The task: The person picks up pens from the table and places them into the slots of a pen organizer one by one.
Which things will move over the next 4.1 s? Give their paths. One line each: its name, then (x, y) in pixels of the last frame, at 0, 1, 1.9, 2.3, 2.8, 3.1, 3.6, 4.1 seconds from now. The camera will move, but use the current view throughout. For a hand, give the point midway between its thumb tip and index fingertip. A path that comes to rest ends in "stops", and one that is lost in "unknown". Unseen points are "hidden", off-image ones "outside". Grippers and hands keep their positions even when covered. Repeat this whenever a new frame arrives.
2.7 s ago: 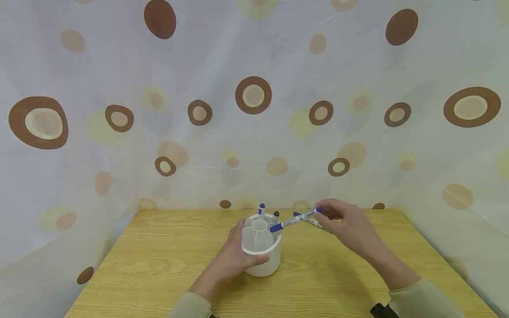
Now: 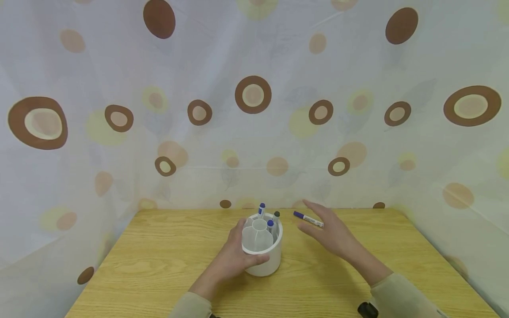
right hand: (305, 210) (322, 214) (329, 219) (330, 221) (330, 223) stops

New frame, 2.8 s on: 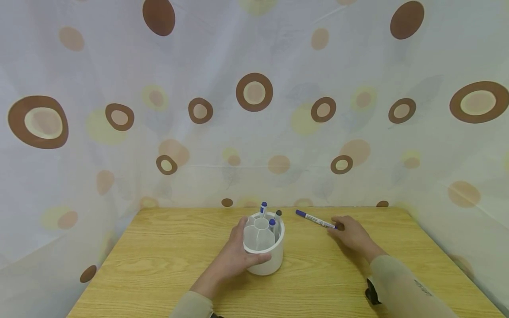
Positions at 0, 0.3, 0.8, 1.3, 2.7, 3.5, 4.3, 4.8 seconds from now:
white marker with blue cap: (317, 221) (318, 221) (317, 221) (319, 220) (319, 210) (313, 204) (307, 202) (297, 212)
right hand: (333, 222) (332, 223) (332, 226) (334, 224) (333, 206) (331, 198) (329, 195) (318, 204)

